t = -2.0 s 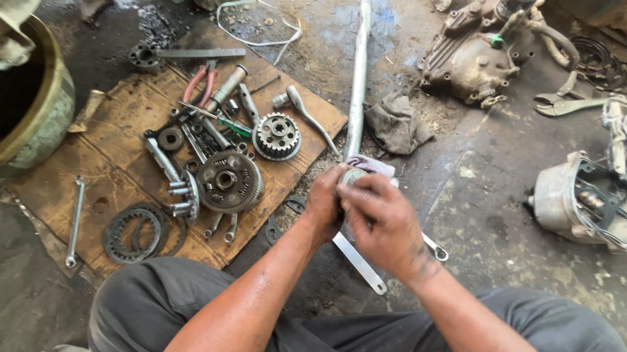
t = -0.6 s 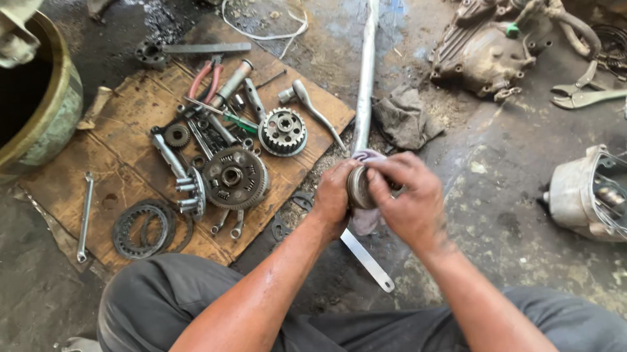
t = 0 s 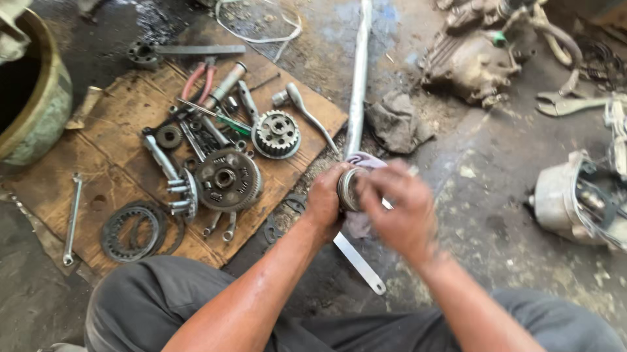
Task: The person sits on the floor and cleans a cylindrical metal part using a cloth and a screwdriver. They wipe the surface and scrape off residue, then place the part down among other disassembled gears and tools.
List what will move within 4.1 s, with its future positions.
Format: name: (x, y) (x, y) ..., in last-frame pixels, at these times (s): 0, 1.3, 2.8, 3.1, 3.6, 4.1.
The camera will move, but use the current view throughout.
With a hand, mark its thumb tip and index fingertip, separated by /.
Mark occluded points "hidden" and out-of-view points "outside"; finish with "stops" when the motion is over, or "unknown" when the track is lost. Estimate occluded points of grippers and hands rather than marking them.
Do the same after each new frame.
round metal piston: (351, 189) (352, 185) (348, 189) (350, 183) (351, 179) (310, 150)
light purple cloth: (362, 194) (370, 165) (358, 200) (375, 176) (366, 153) (326, 162)
left hand: (344, 165)/(359, 170) (341, 165)/(358, 168) (340, 167)/(355, 170) (344, 159)/(363, 170) (340, 142)/(360, 159) (283, 130)/(312, 130)
right hand: (363, 183)/(362, 177) (355, 206)/(352, 190) (365, 194)/(359, 185) (354, 212)/(347, 203) (368, 216)/(380, 187) (344, 249)/(360, 217)

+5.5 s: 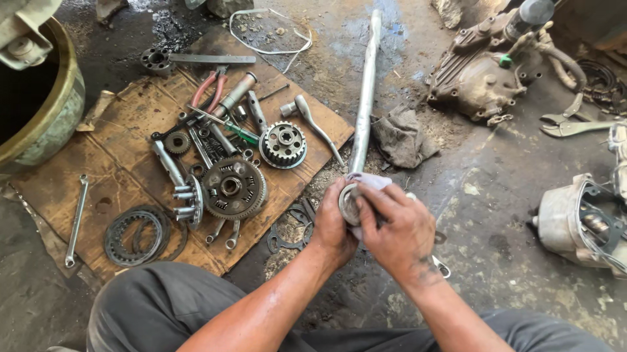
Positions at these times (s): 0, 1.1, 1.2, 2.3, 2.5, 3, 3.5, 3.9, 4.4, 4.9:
light purple cloth: (369, 185) (368, 184) (368, 184) (369, 182) (365, 181) (379, 195) (359, 175) stops
flat steel scraper blade: (400, 219) (397, 223) (396, 222) (399, 221) (398, 218) (422, 181) (374, 199) (370, 207) (377, 204) (376, 207)
left hand: (337, 179)/(361, 181) (335, 177)/(357, 181) (335, 179)/(359, 182) (339, 173)/(360, 180) (336, 172)/(358, 177) (335, 170)/(354, 175) (326, 175)/(354, 173) (322, 175)/(348, 174) stops
right hand: (359, 201)/(361, 185) (358, 202)/(359, 185) (355, 209)/(353, 194) (361, 199)/(362, 184) (362, 195)/(362, 182) (416, 187)/(416, 166) (361, 200)/(355, 188) (358, 204)/(356, 190) (361, 202)/(359, 187) (365, 198)/(363, 182)

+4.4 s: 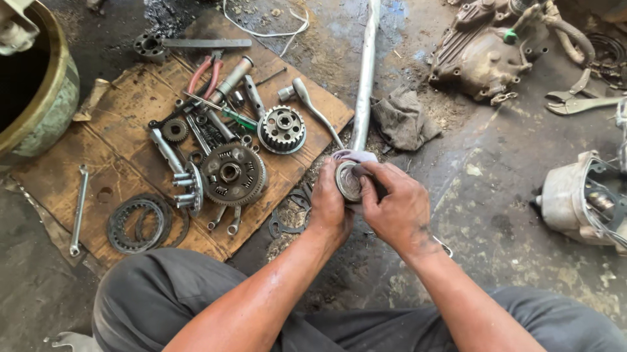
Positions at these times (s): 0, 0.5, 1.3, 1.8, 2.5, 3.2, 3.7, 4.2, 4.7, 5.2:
round metal piston: (350, 181) (348, 179) (346, 175) (345, 171) (342, 161) (342, 169) (345, 172) (345, 170) (347, 174) (341, 174)
light purple cloth: (358, 159) (359, 157) (358, 157) (360, 153) (355, 144) (354, 140) (356, 139) (354, 138) (356, 141) (355, 146)
left hand: (326, 160)/(350, 159) (325, 159)/(349, 158) (321, 154)/(346, 152) (320, 153)/(342, 148) (315, 140)/(338, 135) (316, 136)/(348, 145) (318, 138)/(350, 147) (318, 138)/(350, 147) (321, 141)/(355, 150) (309, 136)/(350, 153)
right hand: (361, 183)/(358, 169) (364, 179)/(362, 163) (360, 187)/(355, 174) (366, 182)/(364, 171) (376, 180)/(369, 168) (369, 187)/(372, 159) (366, 185)/(377, 188) (370, 184)/(379, 184) (367, 184)/(375, 178) (367, 183)/(378, 184)

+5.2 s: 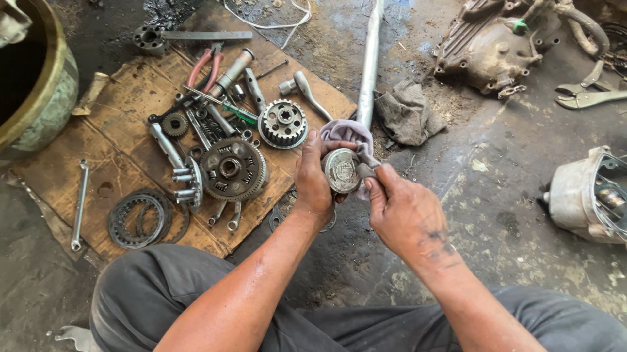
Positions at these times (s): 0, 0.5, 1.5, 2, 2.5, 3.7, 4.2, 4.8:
round metal piston: (341, 170) (353, 178) (351, 177) (347, 179) (324, 154) (332, 157) (330, 167) (357, 186)
light purple cloth: (356, 142) (372, 186) (367, 196) (364, 195) (355, 145) (407, 274) (408, 251) (383, 211)
flat steel scraper blade: (373, 180) (392, 180) (398, 187) (393, 187) (396, 202) hidden (541, 196) (450, 201)
left hand: (308, 131)/(350, 148) (324, 125)/(368, 160) (323, 122)/(367, 161) (319, 123)/(361, 160) (280, 112)/(334, 130) (285, 121)/(339, 133) (288, 118)/(342, 141) (335, 132)/(374, 162)
right hand: (367, 180)/(378, 181) (370, 171)/(382, 172) (367, 173)/(379, 176) (365, 179)/(378, 184) (389, 180)/(383, 183) (465, 214)/(453, 195) (473, 209)/(459, 188) (429, 165)/(437, 155)

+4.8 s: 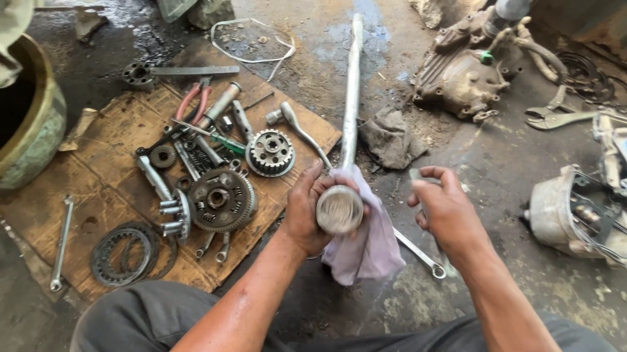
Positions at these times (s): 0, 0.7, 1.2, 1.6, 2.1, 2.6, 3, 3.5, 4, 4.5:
round metal piston: (339, 210) (335, 193) (342, 196) (332, 190) (329, 193) (338, 197) (335, 197) (334, 198) (336, 201) (339, 203)
light purple cloth: (366, 235) (357, 208) (341, 214) (352, 198) (337, 225) (346, 223) (339, 227) stops
flat steel scraper blade: (431, 221) (402, 218) (371, 194) (344, 217) (362, 207) (365, 197) (368, 212) (366, 211) (371, 205) (366, 207)
left hand: (316, 158)/(355, 186) (312, 161)/(343, 166) (315, 165)/(348, 172) (307, 163)/(338, 168) (296, 159)/(335, 169) (308, 163)/(347, 174) (303, 169)/(336, 174) (303, 166)/(333, 174) (309, 165)/(345, 178) (308, 164)/(346, 185)
right hand: (409, 186)/(416, 176) (401, 191)/(389, 172) (362, 196)/(367, 196) (333, 213)/(338, 212) (368, 193)/(355, 209) (360, 192)/(371, 193) (345, 203)/(353, 197) (351, 195)/(359, 192) (353, 198)/(357, 192) (348, 199)/(358, 197)

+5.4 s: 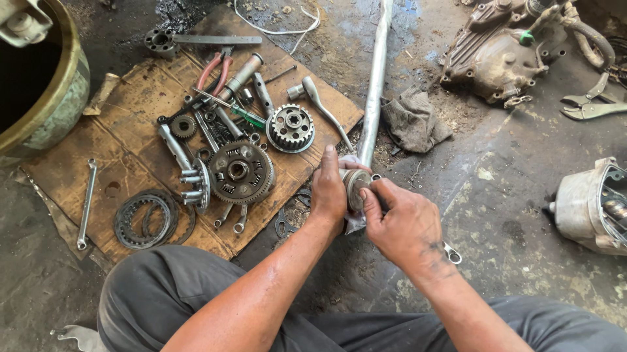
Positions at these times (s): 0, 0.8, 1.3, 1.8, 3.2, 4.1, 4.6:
round metal piston: (358, 189) (358, 186) (349, 175) (351, 181) (351, 178) (348, 176) (344, 177)
light purple cloth: (355, 213) (358, 211) (368, 202) (360, 204) (359, 204) (356, 200) (359, 196)
flat steel scraper blade: (380, 198) (385, 195) (412, 185) (384, 192) (386, 190) (380, 196) (397, 184)
left hand: (324, 144)/(365, 169) (328, 146)/(366, 168) (313, 143)/(356, 153) (321, 142)/(358, 160) (315, 138)/(359, 154) (306, 140)/(348, 150) (308, 145)/(350, 152)
right hand: (364, 192)/(373, 191) (366, 187)/(370, 190) (396, 180)/(398, 177) (374, 186)/(383, 190) (373, 188)/(380, 191) (367, 193)/(372, 194) (387, 175)/(389, 177)

